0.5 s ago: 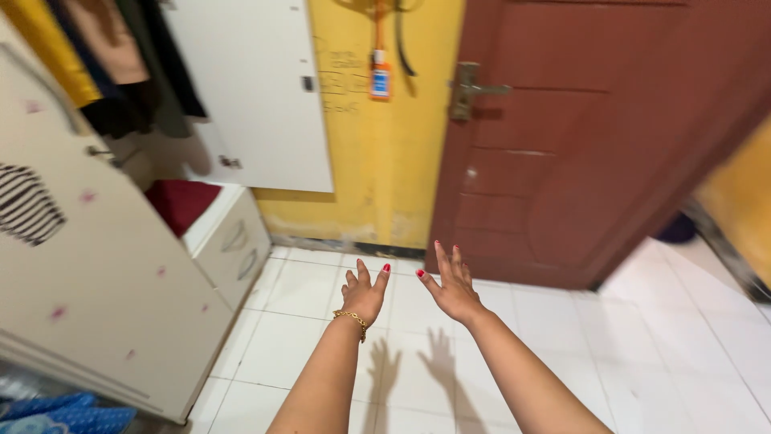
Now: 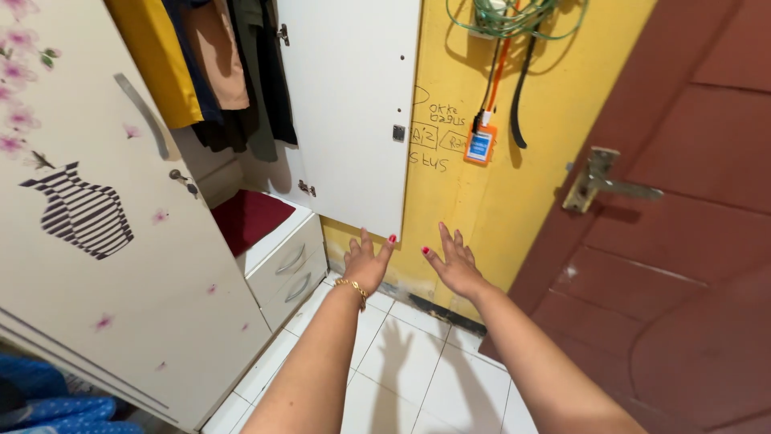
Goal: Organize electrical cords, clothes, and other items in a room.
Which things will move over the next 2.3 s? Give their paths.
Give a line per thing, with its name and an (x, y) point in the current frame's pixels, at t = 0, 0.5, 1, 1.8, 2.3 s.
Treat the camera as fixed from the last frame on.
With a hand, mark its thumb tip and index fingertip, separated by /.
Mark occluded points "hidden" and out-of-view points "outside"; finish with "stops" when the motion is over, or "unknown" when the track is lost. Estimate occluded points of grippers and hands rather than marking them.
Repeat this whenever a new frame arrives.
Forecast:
white wardrobe door: (347, 106) (347, 106) (347, 106) (336, 74) (334, 82)
left hand: (395, 240)/(363, 228) (391, 185)/(362, 177) (410, 108)/(411, 73) (423, 70)/(426, 41) (416, 76)/(420, 50)
right hand: (424, 250)/(444, 223) (407, 179)/(426, 161) (411, 141)/(438, 138) (414, 113)/(441, 98) (395, 129)/(416, 118)

